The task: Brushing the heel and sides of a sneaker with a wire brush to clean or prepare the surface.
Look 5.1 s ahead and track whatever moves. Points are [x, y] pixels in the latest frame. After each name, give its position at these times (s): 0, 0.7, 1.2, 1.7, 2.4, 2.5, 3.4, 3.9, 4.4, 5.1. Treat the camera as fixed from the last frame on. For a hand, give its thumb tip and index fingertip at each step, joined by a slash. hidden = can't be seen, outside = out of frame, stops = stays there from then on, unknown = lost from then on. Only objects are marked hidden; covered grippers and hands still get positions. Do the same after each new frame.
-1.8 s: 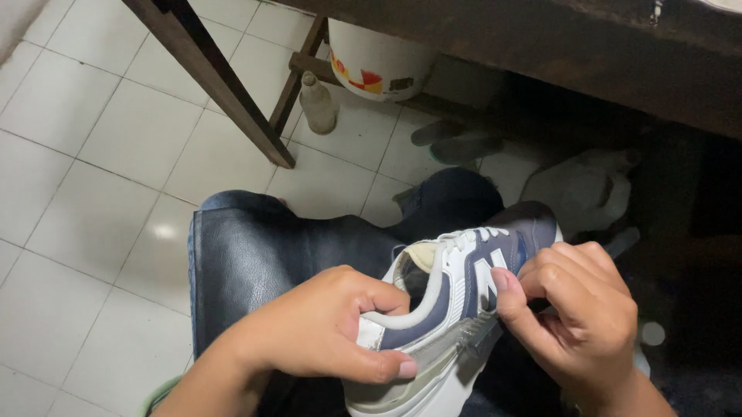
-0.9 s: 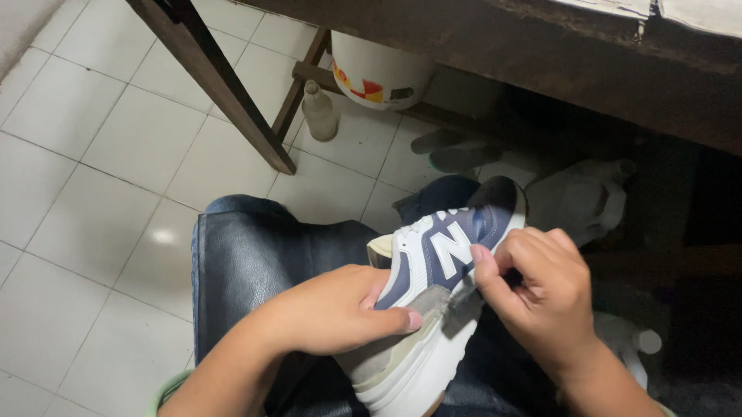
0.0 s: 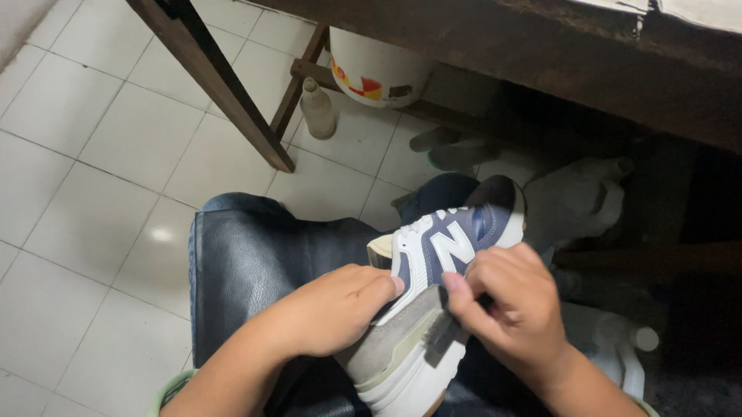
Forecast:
navy and grey sneaker: [427, 294] [434, 297] [436, 296] [438, 299] [440, 302] [442, 298] [443, 297] [441, 295] [440, 299] [444, 293]
black-handled wire brush: [446, 322] [454, 320] [460, 308] [483, 283] [470, 298] [478, 300] [449, 338] [430, 356] [465, 311] [410, 358]
left hand: [399, 280]/[368, 309] [405, 283]/[370, 310] [407, 286]/[374, 310] [411, 285]/[375, 317] [414, 283]/[378, 315] [413, 282]/[378, 312] [427, 286]/[390, 323] [425, 288]/[383, 325] [420, 282]/[377, 319] [413, 288]/[415, 348]
right hand: [447, 277]/[476, 307] [461, 277]/[488, 308] [467, 261]/[494, 291] [498, 233]/[531, 285] [482, 257]/[505, 291] [491, 249]/[524, 293] [459, 291]/[500, 313] [436, 303]/[485, 343] [475, 258]/[502, 289] [421, 313]/[462, 345]

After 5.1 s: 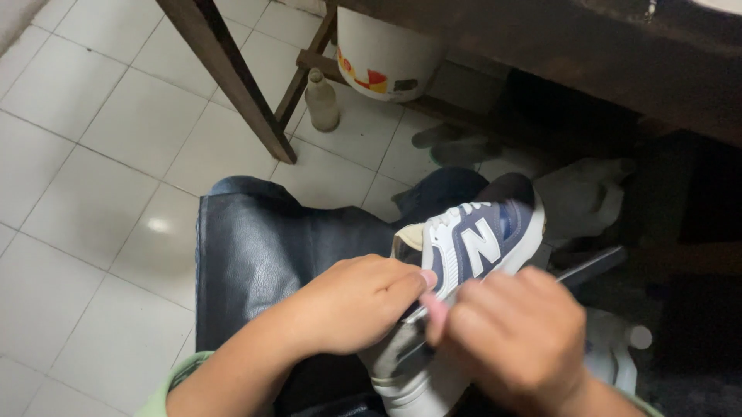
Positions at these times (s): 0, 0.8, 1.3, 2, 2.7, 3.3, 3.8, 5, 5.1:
black-handled wire brush: [420, 344] [424, 344] [447, 321] [416, 351] [480, 299] [439, 337] [458, 324] [446, 337] [481, 293]
left hand: [422, 277]/[421, 337] [424, 276]/[400, 313] [426, 274]/[387, 308] [428, 275]/[427, 344] [435, 277]/[381, 303] [433, 273]/[380, 300] [427, 274]/[381, 309] stops
right hand: [431, 300]/[470, 334] [437, 297]/[475, 332] [460, 268]/[494, 307] [426, 305]/[471, 346] [495, 244]/[530, 294] [451, 283]/[484, 319] [461, 266]/[505, 304] [454, 280]/[486, 318] [493, 246]/[512, 277]

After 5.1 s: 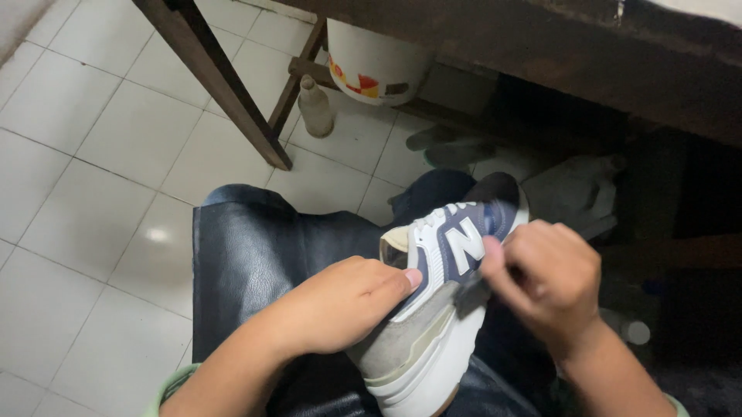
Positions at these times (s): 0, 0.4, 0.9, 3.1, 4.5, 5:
navy and grey sneaker: [438, 290] [437, 289] [440, 288] [429, 312] hidden hidden
black-handled wire brush: [475, 290] [482, 279] [486, 293] [497, 359] hidden hidden
left hand: [418, 273]/[377, 310] [412, 273]/[367, 308] [426, 312]/[383, 309] [422, 372]/[421, 355] unknown
right hand: [485, 243]/[505, 272] [494, 235]/[516, 273] [493, 248]/[516, 282] [509, 405]/[490, 406] unknown

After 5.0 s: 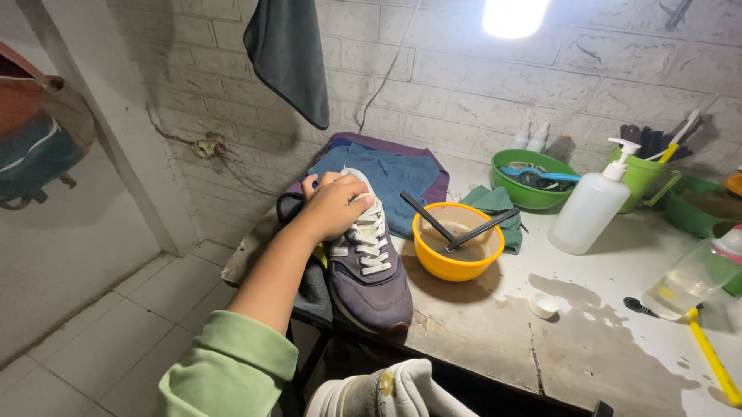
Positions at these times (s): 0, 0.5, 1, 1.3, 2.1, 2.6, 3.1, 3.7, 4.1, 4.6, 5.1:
navy and grey sneaker: hidden [404, 376] [366, 273] [349, 259] [356, 280] [356, 280] [356, 280] [356, 280] [356, 280] [356, 280] hidden
navy and grey sneaker: [364, 257] [341, 173] [65, 215] [121, 398] outside outside outside outside outside outside outside
black-handled wire brush: hidden [631, 404] [387, 223] [401, 212] outside outside outside outside outside outside outside
left hand: [369, 199]/[365, 207] [270, 77]/[272, 93] outside outside outside outside outside outside outside outside outside

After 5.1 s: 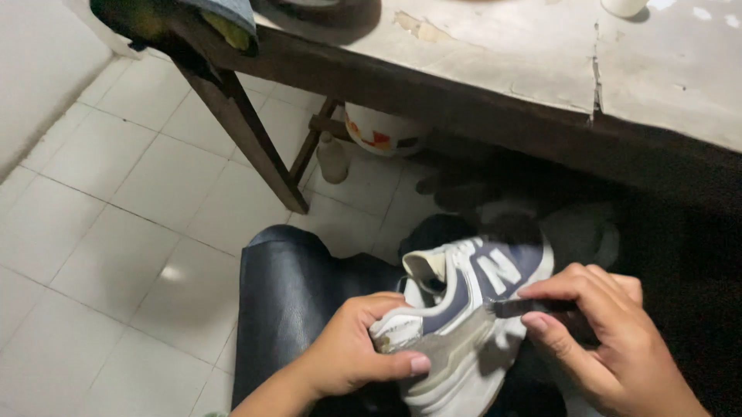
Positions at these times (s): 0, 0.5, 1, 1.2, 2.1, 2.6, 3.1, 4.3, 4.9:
black-handled wire brush: [545, 308] [493, 352] [507, 333] [497, 358] [502, 337] [528, 304] [509, 332] [486, 353] [528, 307]
left hand: [427, 365]/[418, 341] [419, 327]/[412, 349] [427, 325]/[421, 348] [426, 327]/[419, 349] [424, 323]/[410, 348] [425, 325]/[412, 349] [425, 324]/[407, 349] [416, 314]/[400, 347] [415, 313]/[400, 347]
right hand: [530, 322]/[522, 301] [449, 376]/[457, 362] [475, 349]/[476, 341] [450, 372]/[457, 362] [464, 364]/[471, 359] [490, 331]/[487, 321] [470, 356]/[472, 344] [449, 360]/[450, 350] [485, 323]/[487, 317]

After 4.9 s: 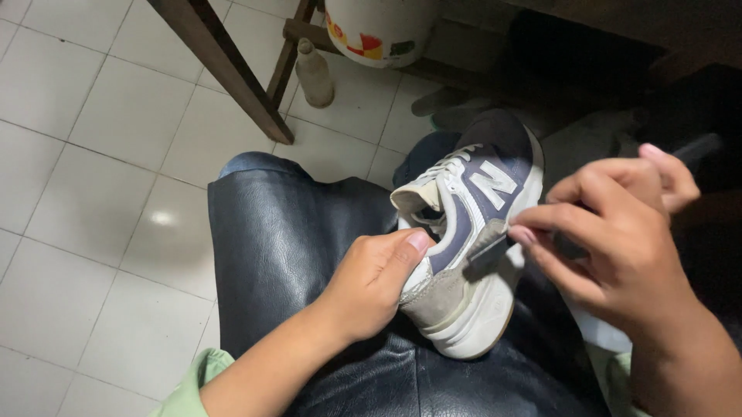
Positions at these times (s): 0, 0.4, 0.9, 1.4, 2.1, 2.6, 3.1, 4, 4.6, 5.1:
navy and grey sneaker: [473, 228] [472, 228] [472, 227] [470, 226] [469, 228] [470, 232] [471, 232] [496, 222] [477, 244] [482, 249]
black-handled wire brush: [568, 220] [567, 229] [502, 292] [513, 274] [539, 288] [519, 285] [546, 248] [549, 343] [582, 363] [584, 365]
left hand: [422, 237]/[405, 276] [421, 236]/[410, 276] [429, 241]/[405, 276] [429, 242]/[405, 278] [403, 249]/[448, 269] [418, 294]/[446, 269] [422, 271]/[439, 275] [430, 333]/[467, 293] [441, 352]/[494, 304] [448, 365]/[495, 293]
right hand: [510, 243]/[512, 236] [502, 255]/[505, 243] [450, 294]/[464, 299] [454, 291]/[463, 288] [482, 305]/[484, 291] [468, 307]/[473, 294] [501, 268]/[501, 258] [547, 340]/[536, 321] [599, 367]/[589, 330] [597, 366]/[591, 336]

